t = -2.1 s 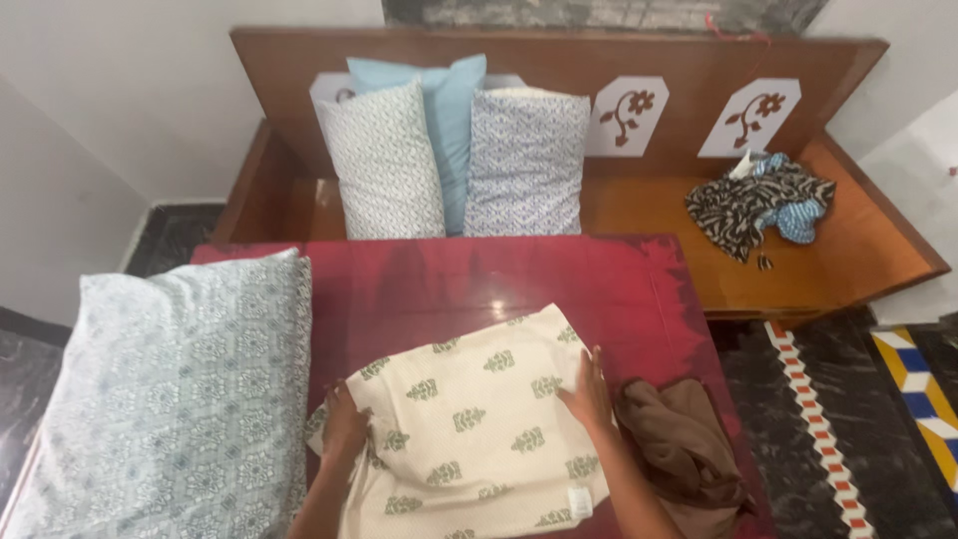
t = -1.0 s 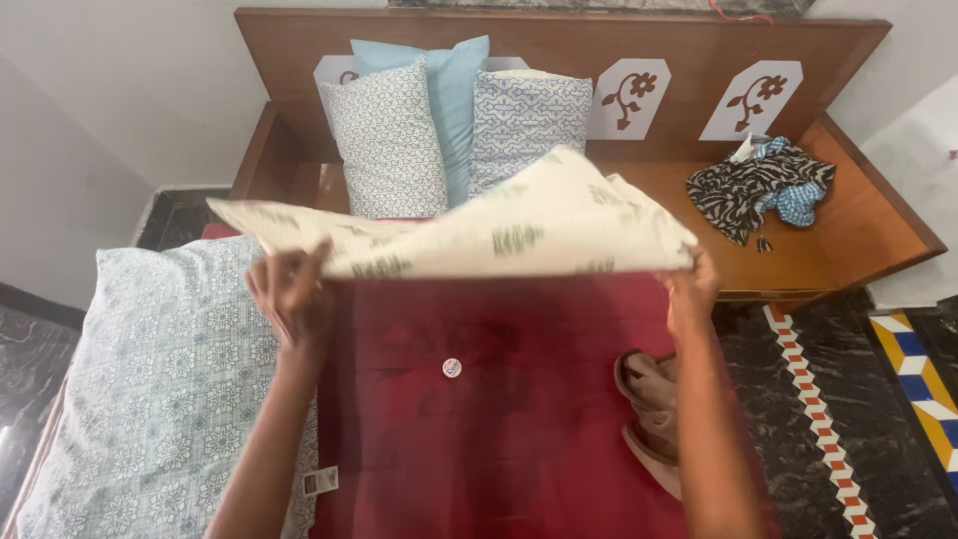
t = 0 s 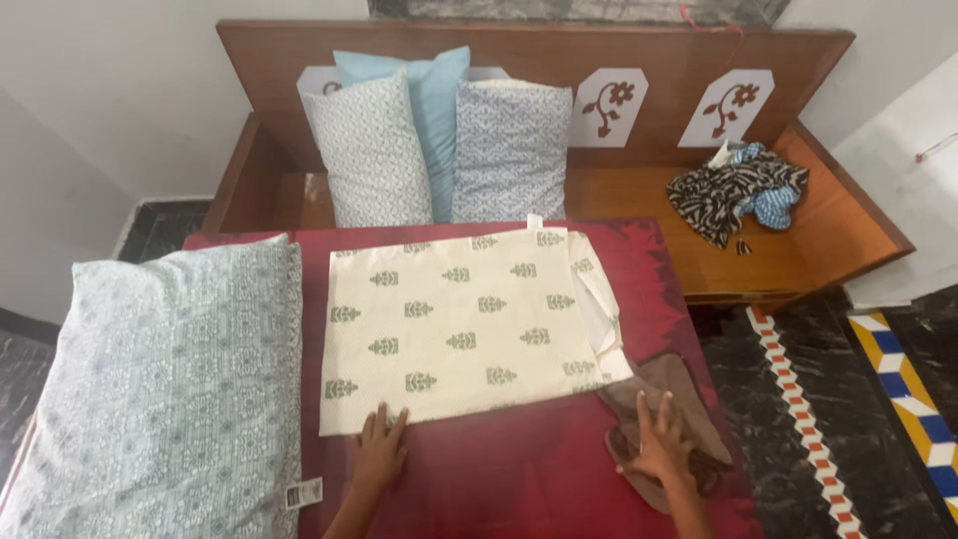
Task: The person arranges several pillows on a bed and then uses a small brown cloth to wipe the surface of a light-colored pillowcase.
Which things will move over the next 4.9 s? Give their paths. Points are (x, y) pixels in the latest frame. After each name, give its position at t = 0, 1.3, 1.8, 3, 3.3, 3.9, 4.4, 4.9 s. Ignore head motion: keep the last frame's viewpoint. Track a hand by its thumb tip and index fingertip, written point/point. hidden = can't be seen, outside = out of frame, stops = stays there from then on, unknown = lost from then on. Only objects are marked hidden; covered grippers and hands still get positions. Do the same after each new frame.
cream pillowcase with green motifs: (467, 326) (474, 351) (477, 326) (467, 326) stops
small brown cloth: (663, 424) (548, 346) (458, 386) (466, 379) (463, 381) (493, 367) (537, 314) (481, 390)
left hand: (406, 450)/(404, 410) (442, 458)/(413, 403) (422, 473)/(379, 416) (417, 470)/(379, 417) (415, 472)/(378, 418) (415, 471)/(375, 418) (417, 473)/(378, 417) (423, 481)/(379, 418)
right hand: (614, 471)/(643, 389) (533, 364)/(581, 303) (454, 449)/(457, 380) (492, 388)/(487, 399) (500, 425)/(506, 385) (497, 387)/(490, 360) (539, 352)/(548, 309) (491, 421)/(473, 389)

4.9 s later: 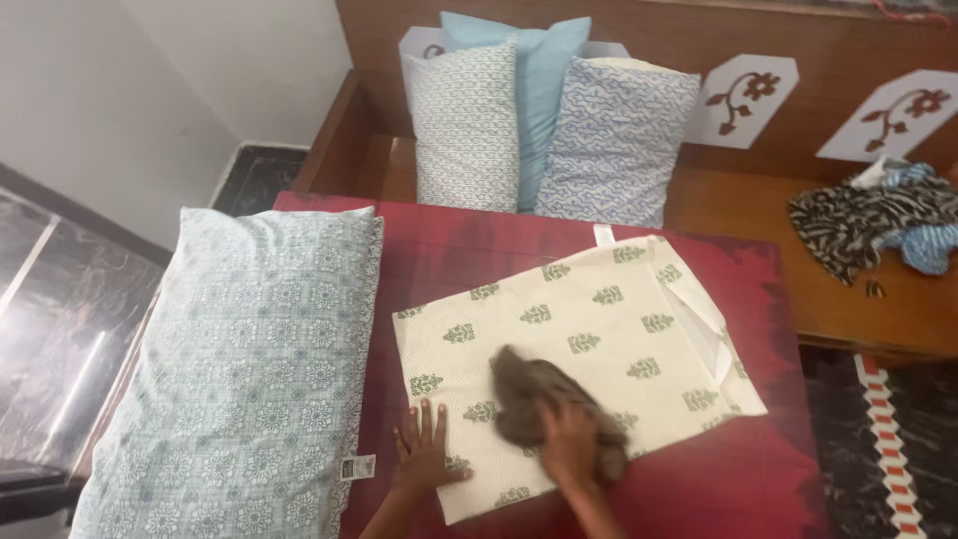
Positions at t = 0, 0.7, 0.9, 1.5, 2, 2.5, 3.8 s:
cream pillowcase with green motifs: (569, 359) (569, 359) (569, 359) (569, 359) (611, 386) (621, 395) (604, 393)
small brown cloth: (551, 407) (543, 370) (536, 401) (590, 377) (579, 438) (677, 428) (630, 462)
left hand: (472, 480)/(438, 405) (469, 489)/(428, 399) (474, 492)/(433, 401) (477, 490)/(440, 398) (497, 473)/(476, 418) (516, 424)/(509, 398) (509, 426)/(473, 385)
right hand: (552, 437)/(540, 399) (538, 409)/(537, 369) (540, 424)/(529, 397) (587, 414)/(580, 366) (577, 476)/(567, 438) (665, 466)/(687, 428) (618, 505)/(617, 462)

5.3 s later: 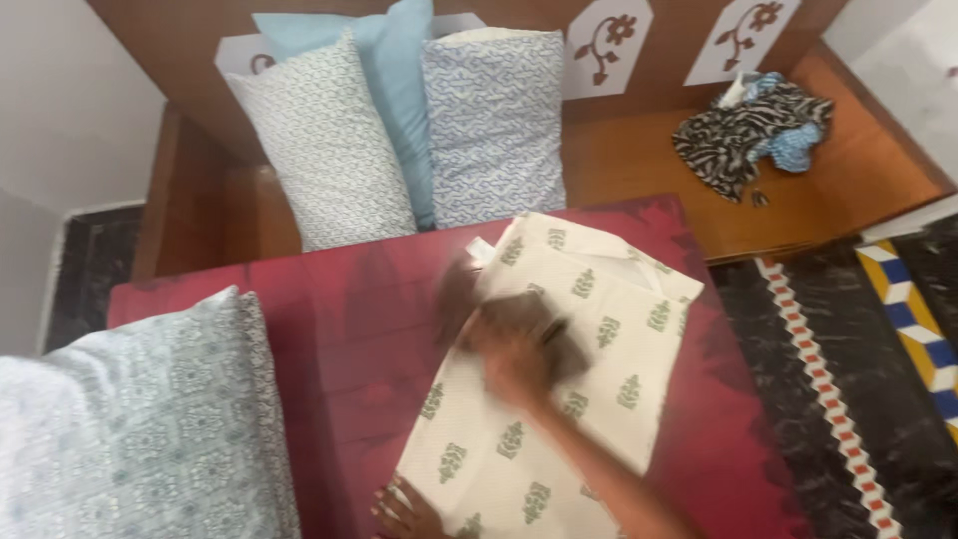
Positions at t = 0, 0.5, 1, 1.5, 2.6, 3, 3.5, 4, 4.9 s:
cream pillowcase with green motifs: (546, 404) (567, 428) (576, 399) (576, 399) (576, 399) (567, 432) (570, 434) (523, 443) (513, 450)
small brown cloth: (512, 322) (648, 324) (520, 479) (679, 346) (494, 380) (629, 372) (700, 467) (718, 486) (784, 420)
left hand: (437, 472)/(389, 470) (462, 475)/(401, 464) (452, 485)/(398, 460) (409, 473)/(397, 465) (407, 462)/(392, 450) (477, 531)/(399, 464) (402, 457)/(388, 442) (457, 508)/(421, 466) outside/(380, 491)
right hand: (496, 358)/(476, 328) (638, 340)/(632, 308) (508, 504)/(488, 482) (668, 370)/(681, 336) (483, 414)/(478, 407) (629, 405)/(625, 370) (692, 487)/(725, 460) (709, 492)/(748, 479) (770, 432)/(802, 400)

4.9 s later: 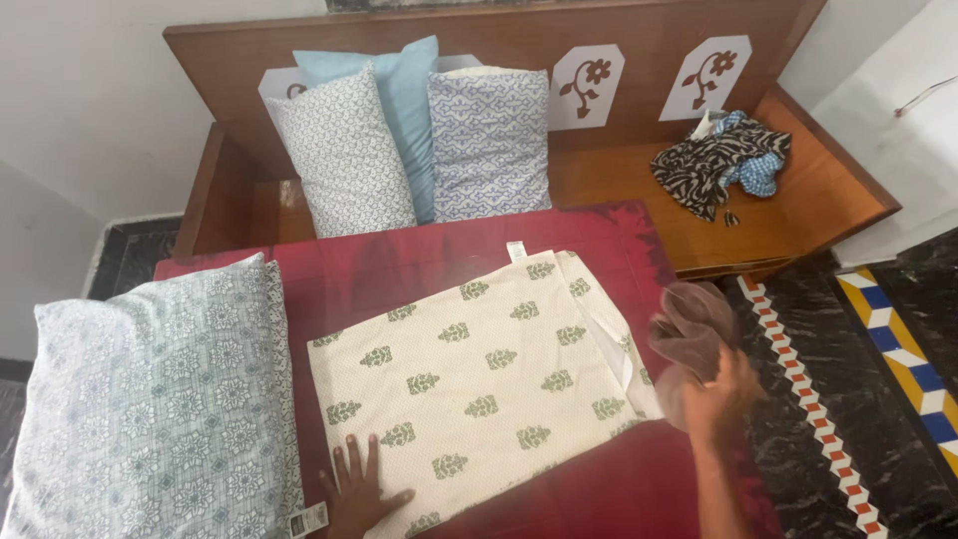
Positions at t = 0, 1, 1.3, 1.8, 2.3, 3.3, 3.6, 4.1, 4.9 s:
cream pillowcase with green motifs: (476, 382) (476, 382) (476, 382) (476, 382) (476, 382) (492, 399) (493, 364) (491, 420) (487, 379)
small brown cloth: (695, 347) (576, 314) (419, 364) (559, 291) (685, 409) (716, 446) stops
left hand: (417, 496)/(372, 436) (421, 514)/(362, 436) (422, 513)/(358, 441) (419, 509)/(356, 442) (417, 507)/(357, 437) (386, 512)/(392, 496) (348, 437)/(337, 436) (300, 439)/(302, 425) (425, 450)/(390, 420)
right hand: (696, 372)/(718, 342) (565, 311)/(568, 286) (398, 360)/(388, 351) (560, 283)/(566, 264) (697, 417)/(722, 397) (643, 436)/(640, 418) (658, 360)/(656, 356) (700, 335)/(685, 324) (446, 446)/(449, 416)

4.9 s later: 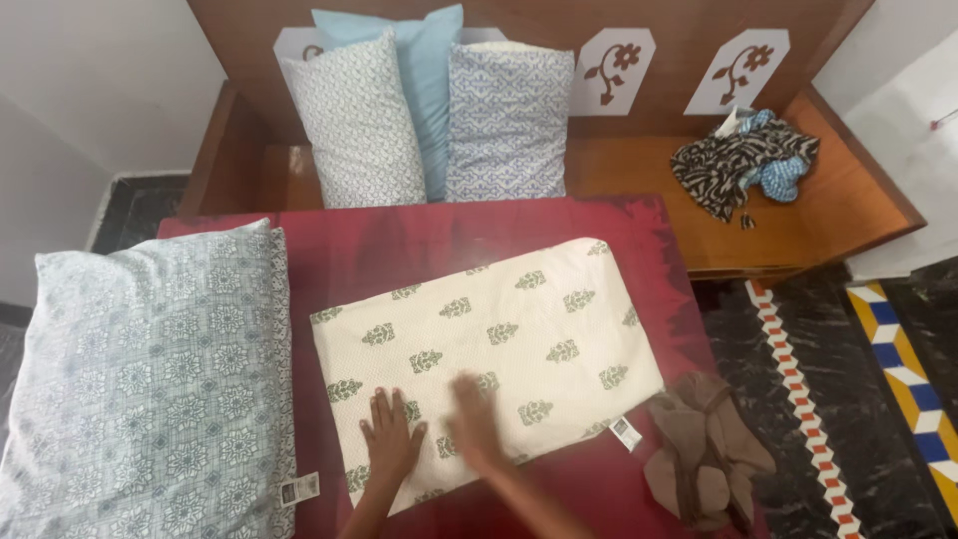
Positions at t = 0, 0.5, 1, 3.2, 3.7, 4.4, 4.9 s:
small brown cloth: (704, 449) (704, 449) (704, 449) (687, 228) (443, 393) (569, 350) (448, 380)
left hand: (425, 420)/(393, 388) (430, 440)/(399, 388) (426, 422)/(397, 379) (419, 484)/(366, 427) (423, 499)/(360, 436) (418, 496)/(363, 433) (418, 484)/(362, 421)
right hand: (447, 418)/(451, 389) (624, 325)/(662, 312) (469, 370)/(459, 336) (635, 229)/(700, 167) (424, 448)/(422, 380) (565, 384)/(579, 367) (452, 430)/(452, 377)

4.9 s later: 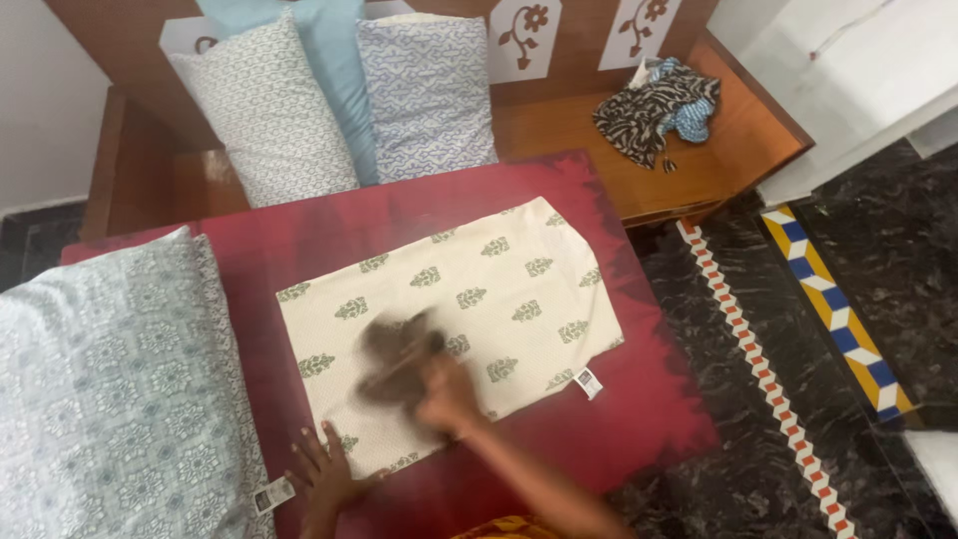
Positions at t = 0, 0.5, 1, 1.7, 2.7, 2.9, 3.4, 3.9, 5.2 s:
cream pillowcase with green motifs: (452, 329) (452, 329) (452, 329) (452, 329) (452, 329) (452, 329) (452, 329) (443, 359) (434, 359)
small brown cloth: (404, 364) (605, 323) (385, 374) (597, 229) (461, 212) (367, 336) (564, 257) (417, 369) (563, 255)
left hand: (391, 470)/(322, 421) (394, 466)/(324, 418) (393, 463)/(325, 420) (398, 470)/(328, 426) (400, 466)/(334, 420) (400, 468)/(335, 420) (395, 460)/(333, 417) (389, 383)/(362, 360) (403, 441)/(347, 388)
right hand: (415, 408)/(406, 356) (608, 349)/(627, 324) (398, 408)/(385, 355) (578, 258)/(604, 234) (469, 238)/(469, 198) (387, 360)/(364, 319) (574, 280)/(594, 249) (432, 398)/(421, 354) (554, 279)/(575, 245)

